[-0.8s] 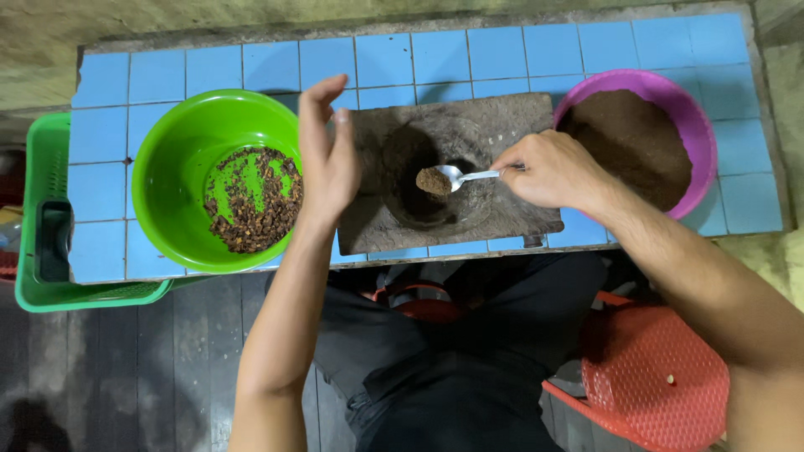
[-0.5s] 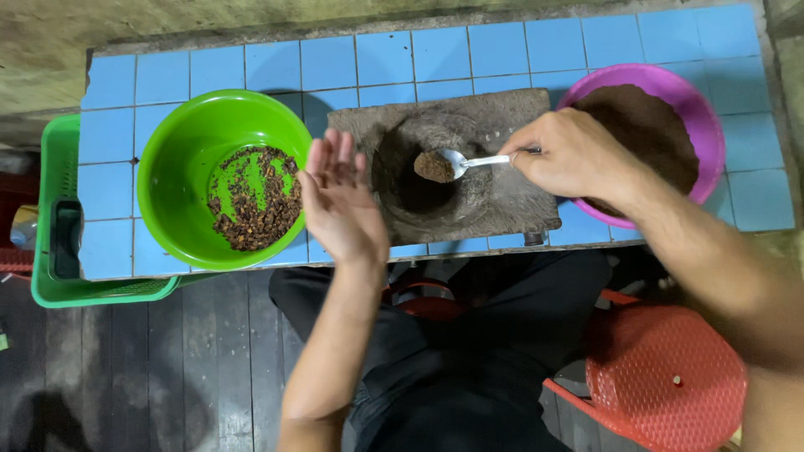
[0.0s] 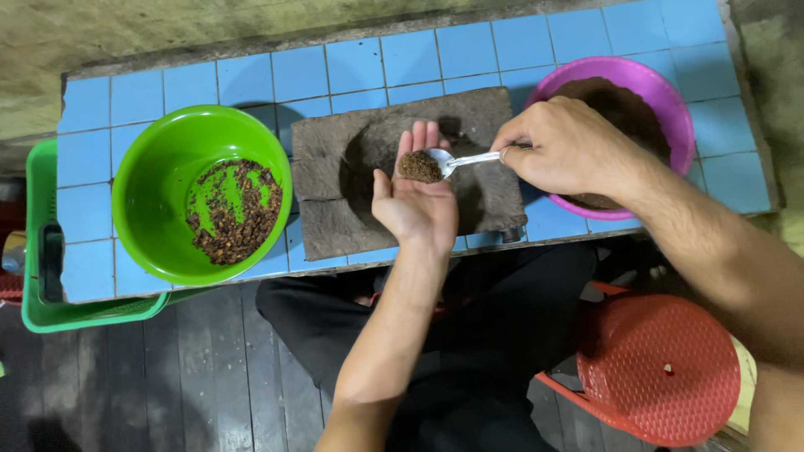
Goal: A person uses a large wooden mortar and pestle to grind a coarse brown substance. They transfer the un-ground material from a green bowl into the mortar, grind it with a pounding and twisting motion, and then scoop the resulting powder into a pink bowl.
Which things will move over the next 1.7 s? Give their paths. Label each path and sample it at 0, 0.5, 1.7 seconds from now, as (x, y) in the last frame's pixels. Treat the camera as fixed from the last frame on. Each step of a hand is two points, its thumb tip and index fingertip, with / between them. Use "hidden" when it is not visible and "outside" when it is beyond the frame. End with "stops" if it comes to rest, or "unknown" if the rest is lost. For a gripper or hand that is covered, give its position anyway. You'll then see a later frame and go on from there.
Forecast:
metal spoon: (457, 162) (589, 148) (632, 95)
left hand: (377, 170)/(408, 132) (492, 144)/(535, 111) (526, 138)/(540, 121)
right hand: (510, 151)/(493, 165) (651, 146)/(625, 155) (661, 124)/(647, 114)

